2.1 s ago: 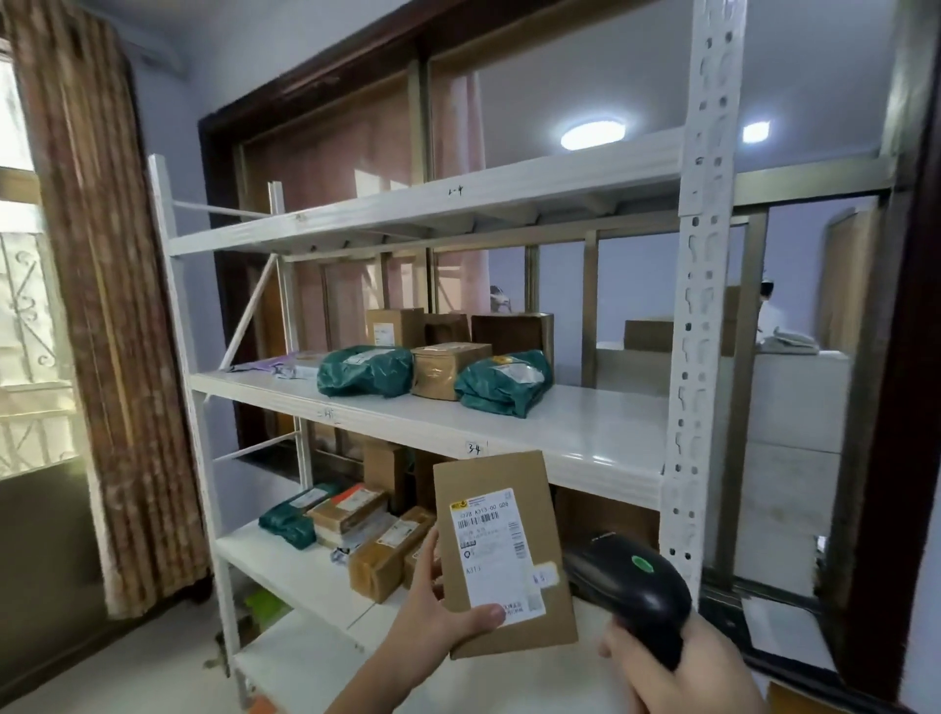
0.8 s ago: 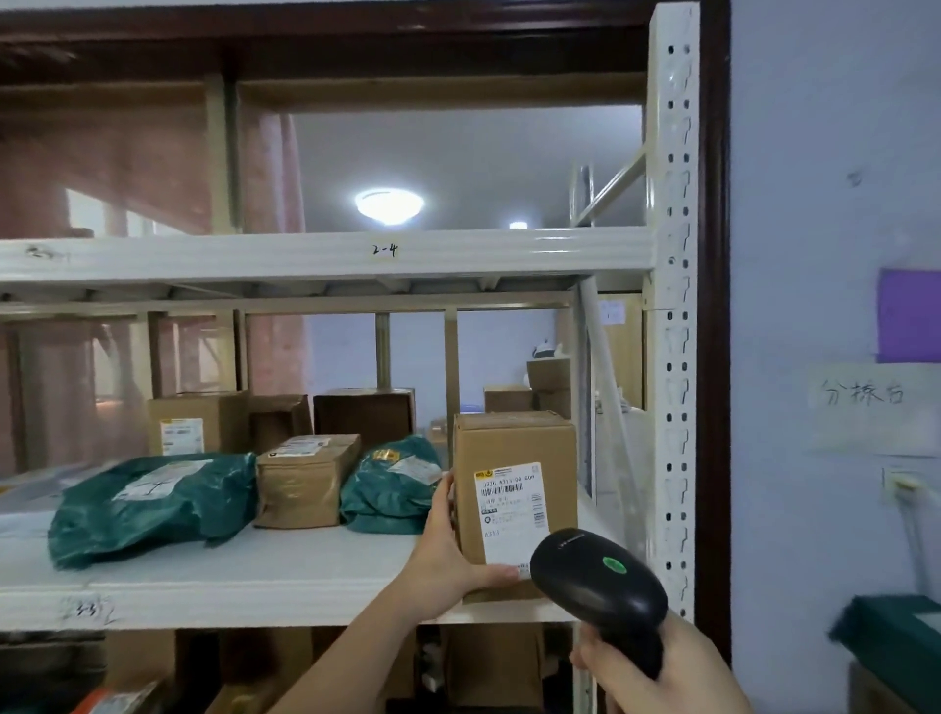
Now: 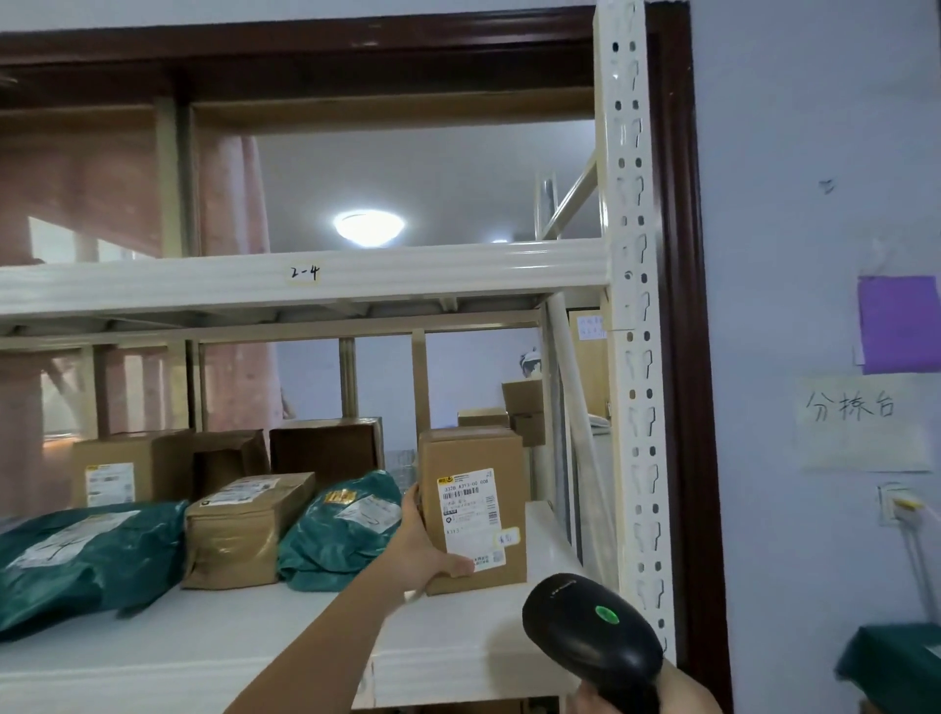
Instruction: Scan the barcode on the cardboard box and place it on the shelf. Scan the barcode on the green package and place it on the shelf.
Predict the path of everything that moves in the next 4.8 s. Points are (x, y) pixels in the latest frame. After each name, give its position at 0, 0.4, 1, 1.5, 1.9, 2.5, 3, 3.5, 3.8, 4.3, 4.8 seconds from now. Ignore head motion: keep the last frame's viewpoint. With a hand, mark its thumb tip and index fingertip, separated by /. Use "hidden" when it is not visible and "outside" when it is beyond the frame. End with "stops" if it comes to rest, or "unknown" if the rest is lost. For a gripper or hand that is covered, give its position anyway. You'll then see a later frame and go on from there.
green plastic package: (897, 667) (897, 667) (897, 667) (897, 667) (897, 667) (897, 667) (897, 667) (897, 667) (897, 667) outside outside

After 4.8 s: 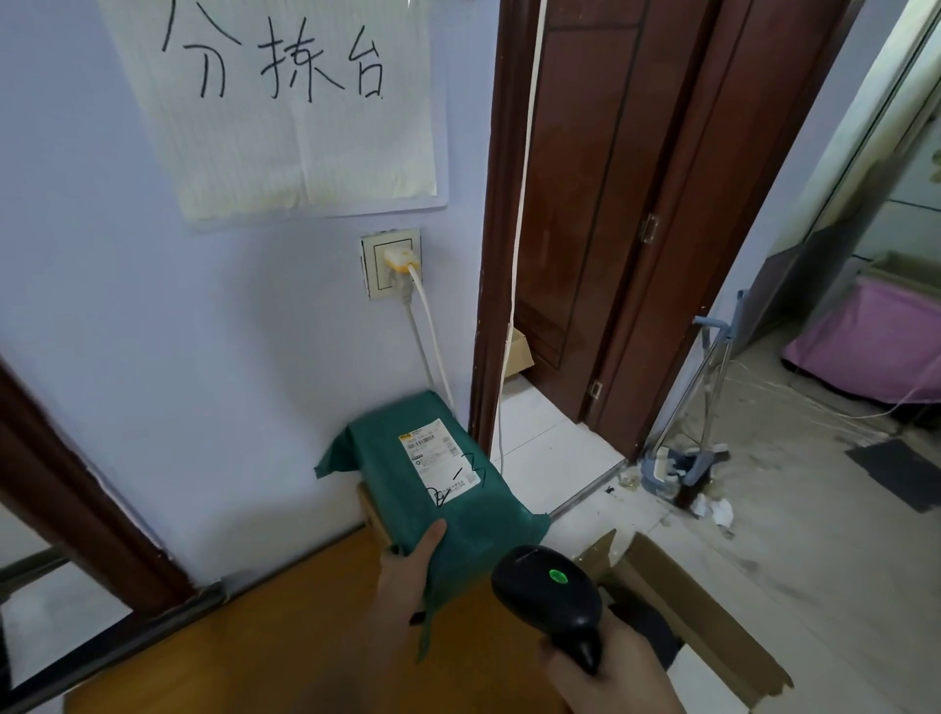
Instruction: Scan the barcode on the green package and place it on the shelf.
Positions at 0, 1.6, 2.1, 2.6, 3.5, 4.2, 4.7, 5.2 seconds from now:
green plastic package: (438, 490) hidden (436, 514) (423, 541) (335, 685) hidden hidden hidden
black barcode scanner: (548, 592) (503, 532) (530, 561) (554, 558) outside hidden hidden hidden
right hand: (532, 634)/(544, 574) (501, 588)/(515, 592) (522, 621)/(536, 624) (529, 601)/(533, 597) outside unknown

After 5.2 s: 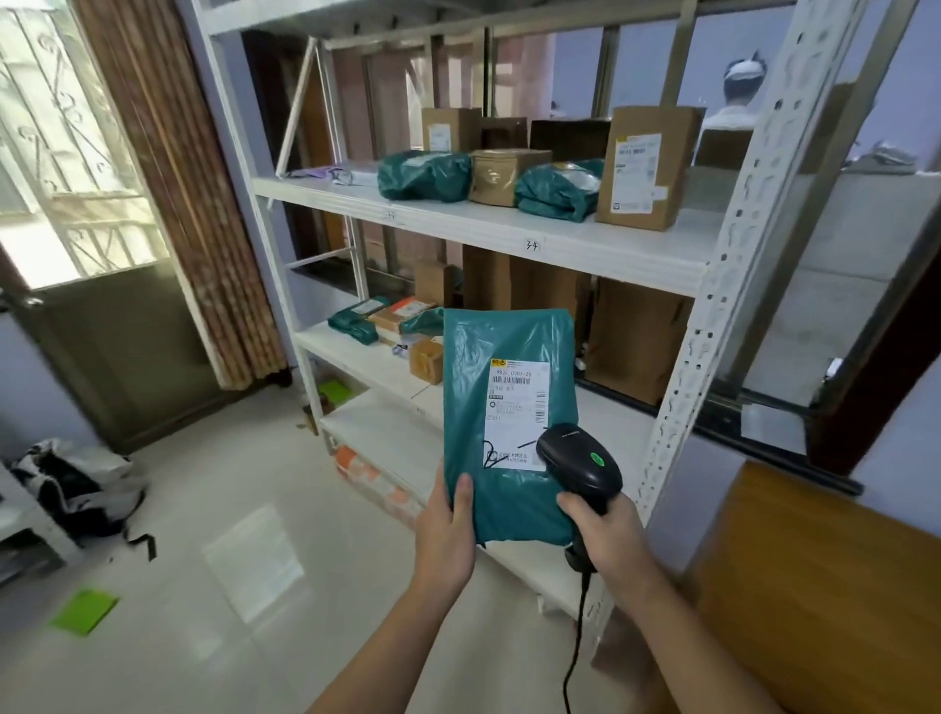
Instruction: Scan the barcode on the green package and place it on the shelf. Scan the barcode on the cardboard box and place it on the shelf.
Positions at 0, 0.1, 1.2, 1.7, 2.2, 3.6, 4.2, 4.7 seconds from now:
green plastic package: (509, 424) (503, 420) (526, 388) (545, 405) (534, 412) (541, 384) (550, 387) (550, 387)
black barcode scanner: (579, 462) (569, 454) (551, 396) (566, 402) (548, 403) (551, 370) (650, 374) outside
left hand: (462, 472)/(461, 450) (459, 463)/(454, 443) (498, 398)/(487, 388) (520, 406)/(509, 407) (517, 413)/(505, 406) (518, 361)/(505, 365) (631, 416)/(644, 415) (913, 582)/outside
right hand: (561, 499)/(559, 496) (552, 490)/(551, 486) (534, 412)/(535, 413) (552, 417)/(552, 417) (535, 417)/(536, 417) (539, 382)/(541, 382) (627, 393)/(625, 398) (903, 602)/(900, 619)

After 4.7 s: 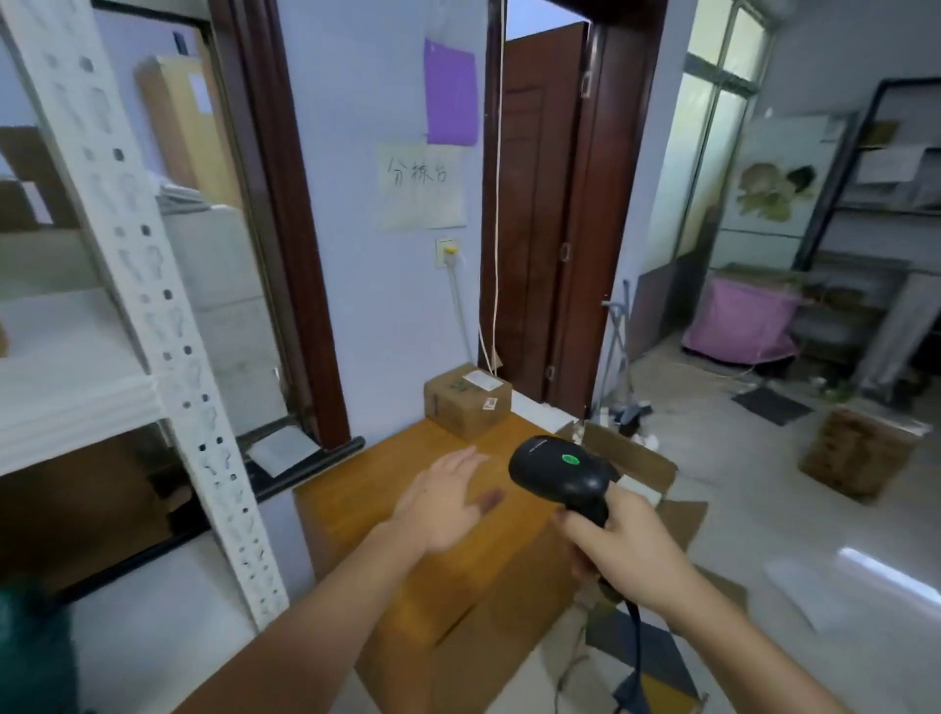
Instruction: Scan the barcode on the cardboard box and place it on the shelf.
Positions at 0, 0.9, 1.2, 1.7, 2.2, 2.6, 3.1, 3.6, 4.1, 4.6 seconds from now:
cardboard box with green logo: (468, 400) (468, 400) (468, 400) (468, 400) (468, 398) (467, 408) (485, 414) stops
black barcode scanner: (560, 473) (581, 368) (579, 350) (550, 341) (530, 346) (528, 355) (520, 368) (522, 364) (527, 372) (521, 382)
left hand: (509, 487)/(489, 447) (538, 396)/(524, 380) (537, 383)/(521, 374) (513, 382)/(499, 374) (478, 378)/(447, 400) (481, 389)/(448, 408) (497, 401)/(456, 400) (497, 402)/(456, 400) (499, 404)/(458, 403) (497, 406)/(459, 409)
right hand: (560, 517)/(568, 527) (579, 392)/(580, 392) (580, 367)/(584, 373) (549, 353)/(550, 357) (529, 359)/(531, 354) (525, 366)/(528, 362) (519, 380)/(519, 376) (520, 377)/(521, 372) (525, 383)/(525, 376) (521, 393)/(519, 391)

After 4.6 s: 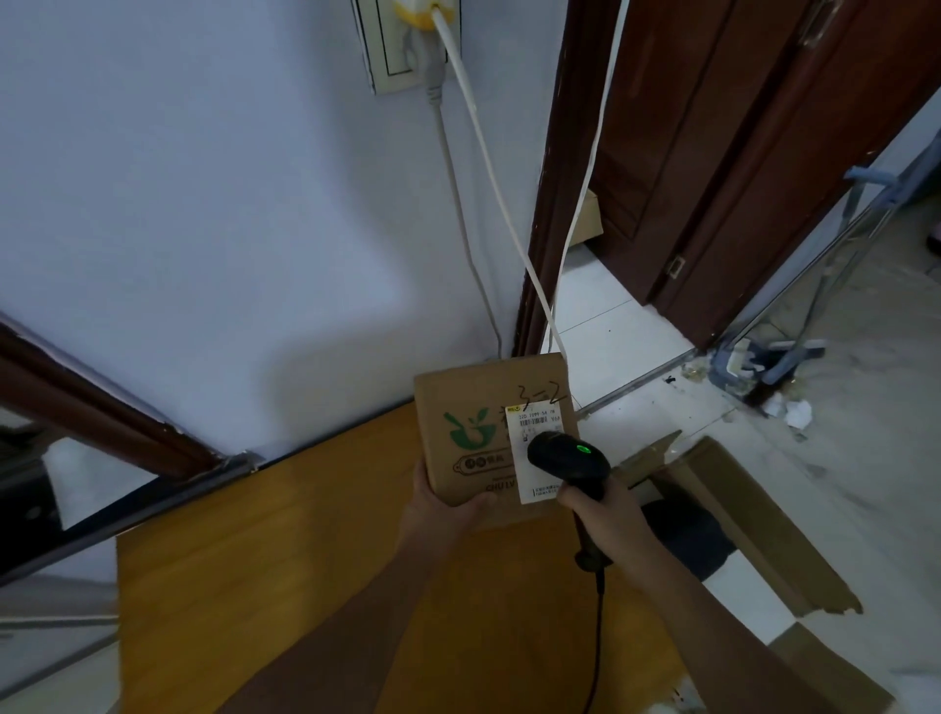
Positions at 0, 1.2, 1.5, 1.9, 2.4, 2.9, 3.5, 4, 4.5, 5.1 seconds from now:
cardboard box with green logo: (494, 439) outside outside outside hidden outside outside outside outside outside
black barcode scanner: (569, 461) outside outside outside hidden hidden outside outside outside outside
left hand: (496, 497)/(427, 453) outside outside unknown
right hand: (557, 501)/(558, 483) outside outside outside unknown

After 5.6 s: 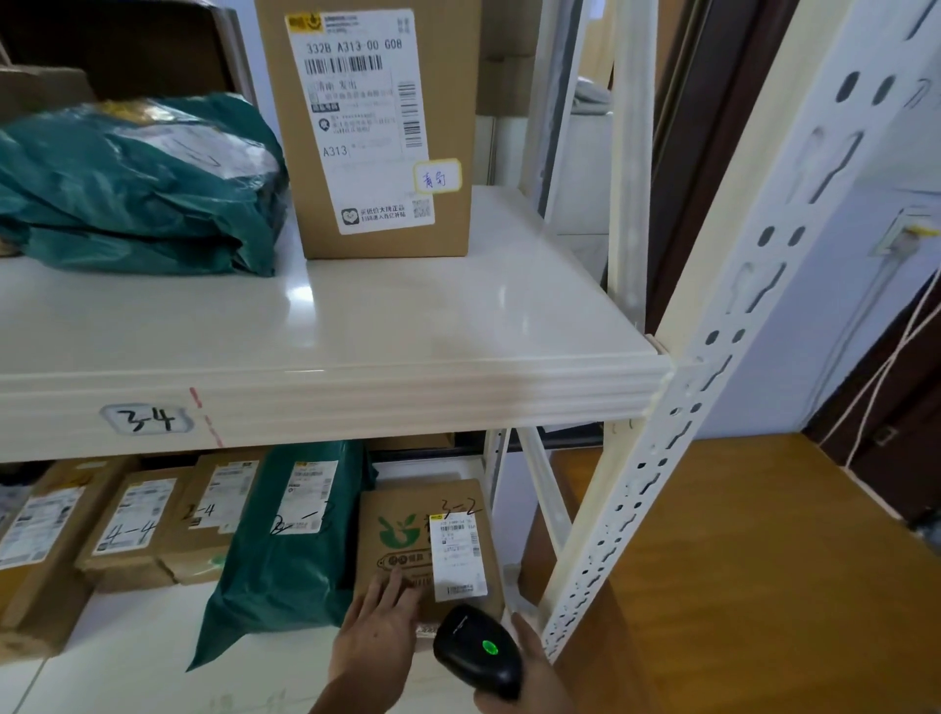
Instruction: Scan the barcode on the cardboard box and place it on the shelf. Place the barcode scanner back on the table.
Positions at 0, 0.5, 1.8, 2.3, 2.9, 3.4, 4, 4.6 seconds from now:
cardboard box with green logo: (426, 552) (423, 536) (420, 520) (419, 521) (419, 525) (417, 536) stops
black barcode scanner: (478, 651) (474, 637) (471, 633) (469, 631) (479, 634) (498, 693) outside outside
left hand: (416, 605)/(432, 577) (392, 594)/(419, 544) (382, 596)/(408, 530) (376, 600)/(407, 531) (395, 610)/(406, 532) (386, 635)/(383, 552) outside/(388, 663) outside/(580, 710)
right hand: (529, 645)/(478, 604) (476, 645)/(514, 582) (464, 683)/(468, 635) (457, 682)/(472, 619) (477, 689)/(485, 624) outside outside outside

